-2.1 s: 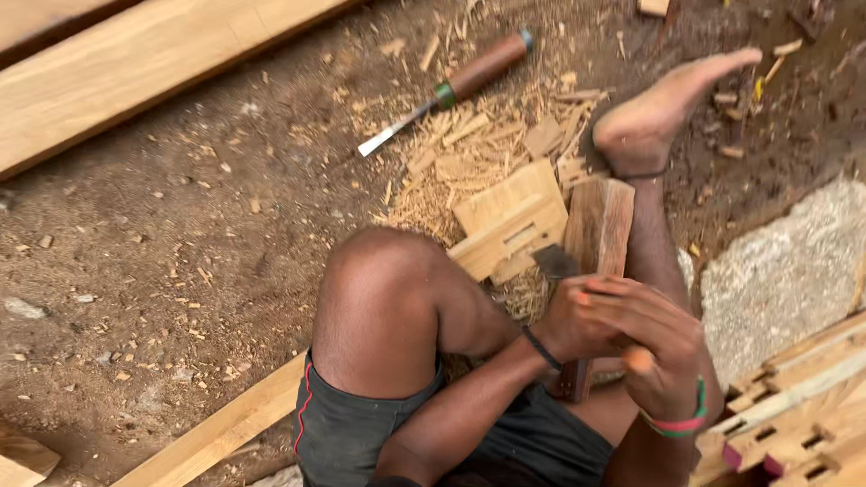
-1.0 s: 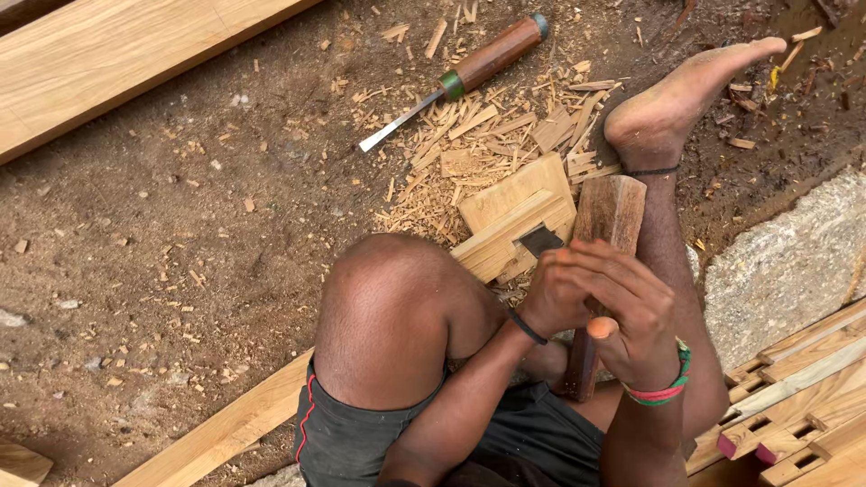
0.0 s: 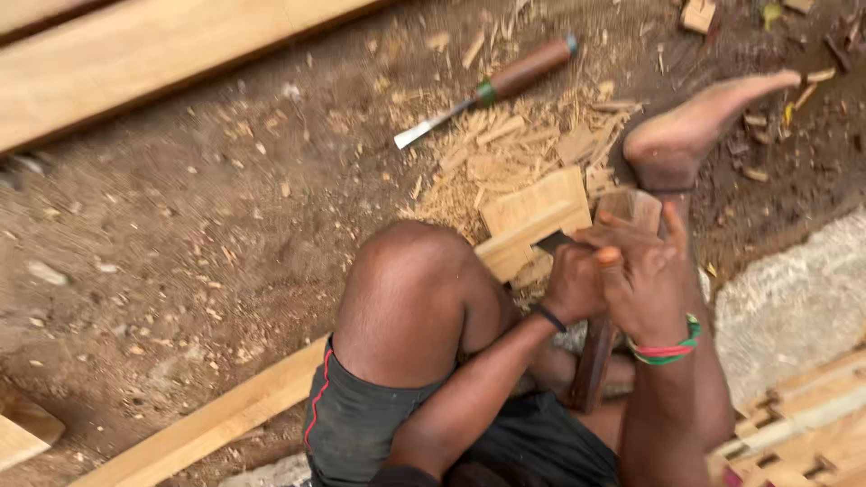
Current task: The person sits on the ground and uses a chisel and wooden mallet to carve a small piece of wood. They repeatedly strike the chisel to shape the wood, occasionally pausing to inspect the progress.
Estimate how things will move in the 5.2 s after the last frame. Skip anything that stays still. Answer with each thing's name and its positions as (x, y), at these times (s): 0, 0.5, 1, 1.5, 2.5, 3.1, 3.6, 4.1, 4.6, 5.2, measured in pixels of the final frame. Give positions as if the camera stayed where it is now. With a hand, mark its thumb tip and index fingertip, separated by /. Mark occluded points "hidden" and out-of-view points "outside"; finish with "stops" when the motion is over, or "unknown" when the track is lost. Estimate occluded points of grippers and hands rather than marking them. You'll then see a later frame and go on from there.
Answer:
wide chisel with wooden handle: (568, 253) (572, 245) (598, 288) (591, 279) (598, 280) (595, 285) (601, 293) (600, 285) (594, 278) (580, 260)
left hand: (634, 275)/(627, 259) (634, 280)/(620, 265) (661, 337)/(664, 309) (646, 312)/(636, 305) (655, 281)/(634, 279) (640, 297)/(631, 279) (657, 344)/(654, 340) (640, 339)/(637, 336) (629, 323)/(633, 314) (615, 277)/(614, 268)
right hand: (605, 243)/(584, 233) (594, 246)/(589, 239) (680, 361)/(650, 340) (644, 354)/(650, 334) (779, 405)/(793, 325) (646, 293)/(617, 268) (688, 382)/(623, 335) (702, 404)/(630, 334) (688, 379)/(635, 321) (611, 251)/(600, 254)

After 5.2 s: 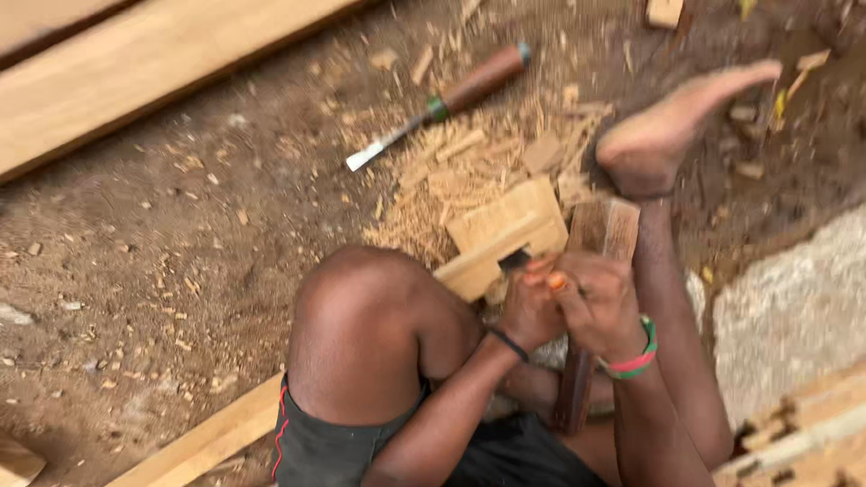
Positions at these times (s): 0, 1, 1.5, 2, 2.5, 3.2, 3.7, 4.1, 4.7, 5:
wide chisel with wooden handle: (533, 275) (543, 288) (571, 294) (553, 270) (657, 405) (585, 424) (595, 431) (650, 436) (611, 445) (612, 444)
long wooden beam with mortise slot: (254, 414) (254, 414) (254, 414) (254, 414) (254, 414) (224, 358) (221, 367) (192, 363) (204, 449) (242, 388)
left hand: (580, 289)/(577, 281) (603, 332)/(621, 312) (628, 314)/(616, 302) (606, 293)/(604, 273) (707, 477)/(700, 400) (271, 291)/(257, 273) (271, 273)/(269, 259) (246, 243)/(222, 239) (277, 279)/(229, 252) (278, 251)/(265, 222)
right hand: (546, 266)/(545, 269) (589, 358)/(591, 342) (584, 336)/(565, 275) (574, 269)/(576, 237) (694, 410)/(643, 345) (565, 434)/(581, 407) (578, 443)/(594, 423) (621, 441)/(629, 424) (587, 457)/(599, 433) (589, 457)/(601, 439)

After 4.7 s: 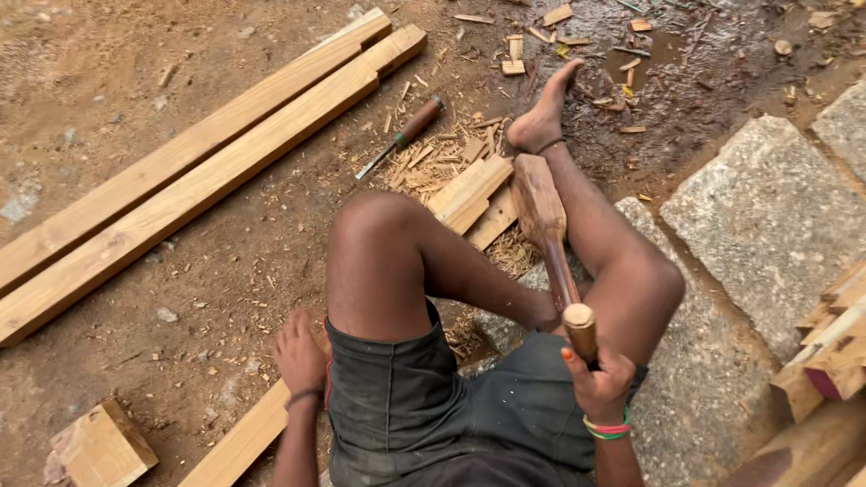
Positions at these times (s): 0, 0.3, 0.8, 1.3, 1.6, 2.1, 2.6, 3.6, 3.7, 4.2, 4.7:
wide chisel with wooden handle: (585, 344) (590, 348) (666, 340) hidden hidden hidden hidden hidden hidden hidden hidden
narrow chisel with green collar: (401, 139) (401, 139) (401, 139) (401, 139) (401, 139) (401, 139) (399, 148) (494, 129) (495, 138) (491, 134) (523, 144)
wooden mallet: (544, 216) (544, 216) (544, 216) (544, 216) (544, 216) (544, 216) (522, 236) (692, 300) (676, 308) (663, 302) (643, 291)
long wooden beam with mortise slot: (275, 410) (303, 390) (282, 397) (286, 377) (309, 328) stops
left hand: (331, 335)/(302, 314) (332, 329)/(325, 314) (330, 354)/(325, 343) (327, 378)/(317, 357) (328, 392)/(318, 359) (396, 159)/(380, 152) (422, 179)/(412, 159) (526, 174)/(520, 143) (531, 176)/(521, 156) (528, 168)/(517, 161) (564, 170)/(550, 158)
right hand: (563, 352)/(582, 350) (570, 357)/(592, 361) (641, 327)/(647, 331) (624, 282)/(640, 290) (540, 104)/(564, 96) (552, 277)/(575, 273) (522, 294)/(542, 293) (612, 365)/(626, 348) (607, 363)/(615, 352) (612, 356)/(614, 352) (600, 348)/(604, 347)

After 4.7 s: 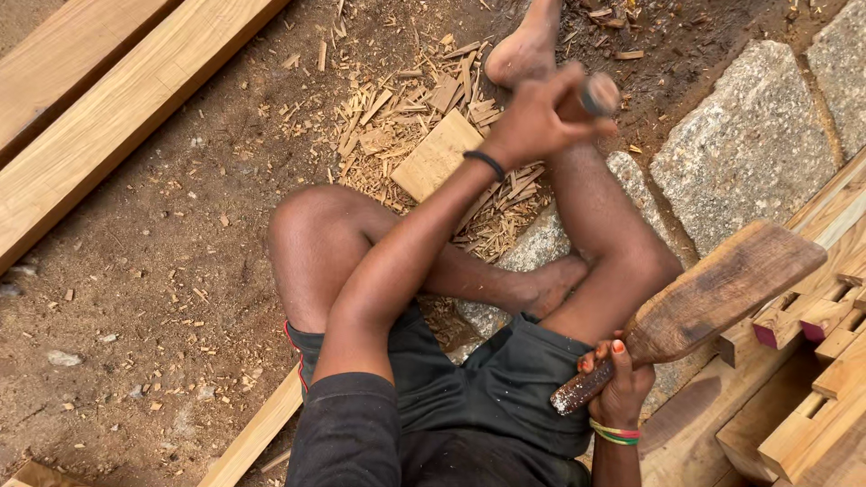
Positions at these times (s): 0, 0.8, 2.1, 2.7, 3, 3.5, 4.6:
narrow chisel with green collar: (571, 111) (560, 153) (537, 127) (573, 159) (570, 162) (559, 169) (557, 155)
wooden mallet: (693, 308) (704, 307) (676, 290) (789, 344) (824, 325) outside (846, 350)
left hand: (613, 134)/(588, 103) (595, 178)/(594, 150) (582, 154)/(578, 127) (606, 189)/(600, 153) (602, 185)/(602, 148) (578, 194)/(592, 163) (566, 177)/(568, 151)
right hand: (618, 343)/(619, 333) (625, 342)/(625, 331) (613, 331)/(611, 328) (725, 326)/(756, 326) (724, 272)/(759, 276) (810, 294)/(827, 297) (754, 304)/(790, 307)

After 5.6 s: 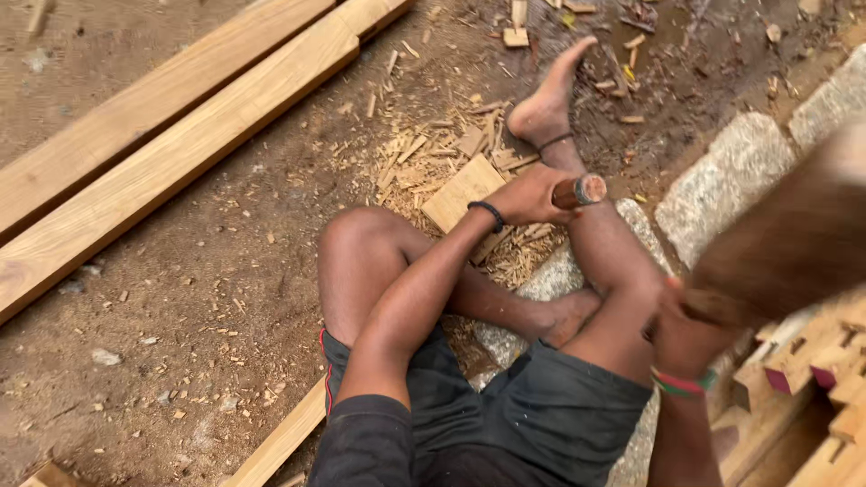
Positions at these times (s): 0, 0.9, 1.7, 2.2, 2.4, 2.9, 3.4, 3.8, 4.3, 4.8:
narrow chisel with green collar: (559, 196) (540, 185) (554, 209) (540, 198) (534, 181) (487, 164) (504, 186) (488, 158) (480, 173) (506, 218)
wooden mallet: (765, 257) (699, 309) (640, 249) (634, 285) (638, 319) (611, 328) (616, 337) (640, 362) (635, 371) (636, 360)
left hand: (572, 220)/(566, 202) (560, 213)/(554, 191) (565, 235)/(570, 205) (554, 220)/(552, 198) (562, 204)/(555, 174) (513, 156)/(497, 124) (517, 206)/(513, 171) (519, 175)/(503, 151) (510, 185)/(497, 179) (524, 238)/(524, 204)
right hand: (673, 290)/(709, 275) (660, 356)/(701, 348) (631, 311)/(685, 288) (626, 346)/(670, 337) (618, 375)/(657, 362) (606, 384)/(638, 379) (608, 380)/(636, 367) (617, 424)/(615, 399) (630, 441)/(613, 426) (623, 425)/(608, 412)

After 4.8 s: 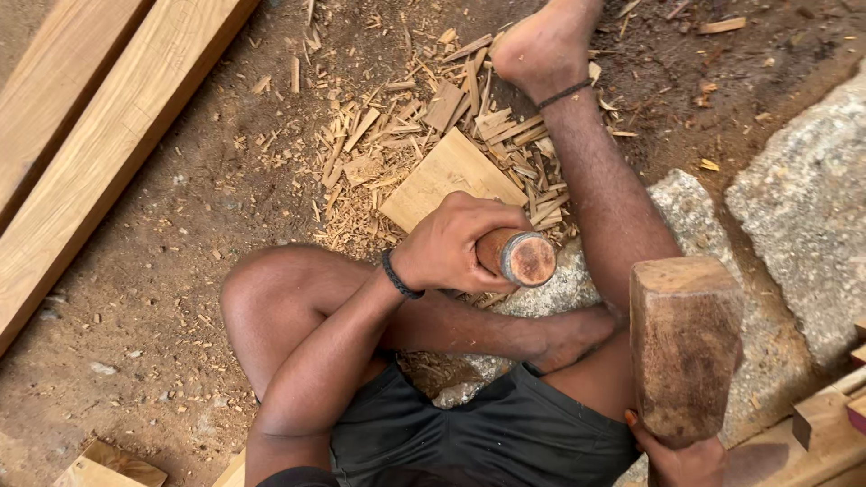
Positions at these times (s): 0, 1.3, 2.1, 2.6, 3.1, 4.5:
narrow chisel with green collar: (495, 252) (508, 185) (521, 202) (520, 212) (528, 213) (510, 219)
wooden mallet: (683, 361) (680, 325) (672, 320) (637, 324) outside (636, 259)
left hand: (519, 283)/(526, 233) (546, 219)/(545, 184) (558, 238)/(551, 203) (539, 245)/(546, 211) (549, 249)/(559, 197) (530, 240)/(520, 213)
right hand: (641, 429)/(627, 413) (629, 387)/(649, 388) (626, 381)/(649, 383) (608, 381)/(653, 368) (742, 459)/(828, 482) (637, 341)/(702, 340)

